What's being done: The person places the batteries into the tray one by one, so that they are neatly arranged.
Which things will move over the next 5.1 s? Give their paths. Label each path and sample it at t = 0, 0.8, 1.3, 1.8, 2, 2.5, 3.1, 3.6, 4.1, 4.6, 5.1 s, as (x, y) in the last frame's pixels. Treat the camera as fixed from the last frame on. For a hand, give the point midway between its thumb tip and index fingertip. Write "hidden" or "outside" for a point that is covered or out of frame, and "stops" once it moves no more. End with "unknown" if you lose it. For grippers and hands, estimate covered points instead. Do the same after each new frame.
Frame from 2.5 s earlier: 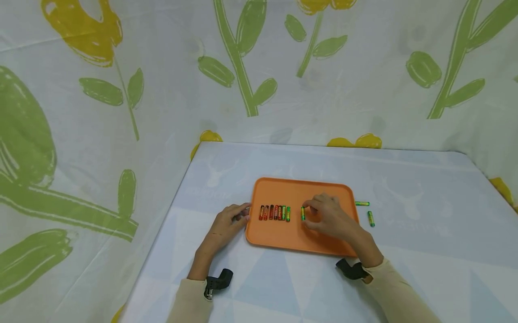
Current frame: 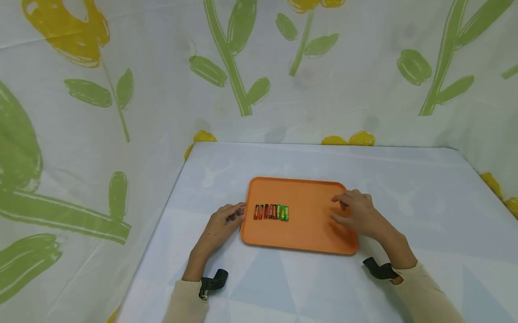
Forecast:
green battery: (364, 215) (364, 215) (364, 215) (365, 215) (366, 215) (361, 213) (345, 213) (331, 210) (319, 211) (311, 211) (301, 212)
right hand: (331, 212) (354, 215) (362, 217) (363, 219) (364, 219) (360, 217) (346, 216) (330, 215) (318, 216) (310, 216) (299, 218)

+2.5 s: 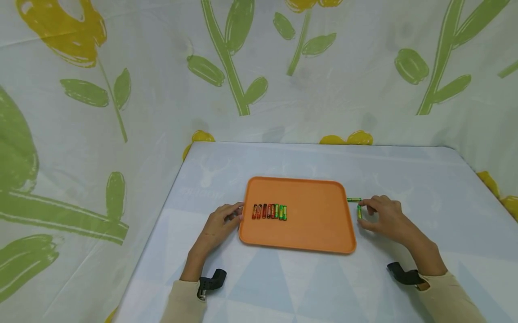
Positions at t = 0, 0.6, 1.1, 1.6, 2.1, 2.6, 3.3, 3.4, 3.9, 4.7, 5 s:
green battery: (359, 213) (343, 212) (329, 210) (317, 211) (309, 211) (299, 212) (292, 215) stops
right hand: (358, 216) (344, 216) (328, 215) (316, 215) (308, 216) (297, 217) (289, 221) (289, 221) (289, 219) (347, 200) (351, 203)

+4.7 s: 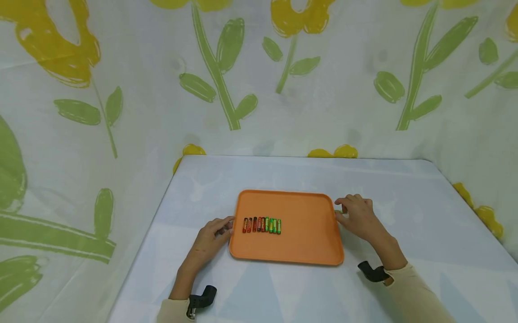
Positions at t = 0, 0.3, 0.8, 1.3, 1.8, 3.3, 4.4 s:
green battery: (340, 212) (341, 212) (340, 215) (343, 217) (346, 219) (333, 218) (298, 223)
right hand: (334, 211) (338, 214) (340, 214) (341, 219) (345, 223) (332, 223) (297, 229)

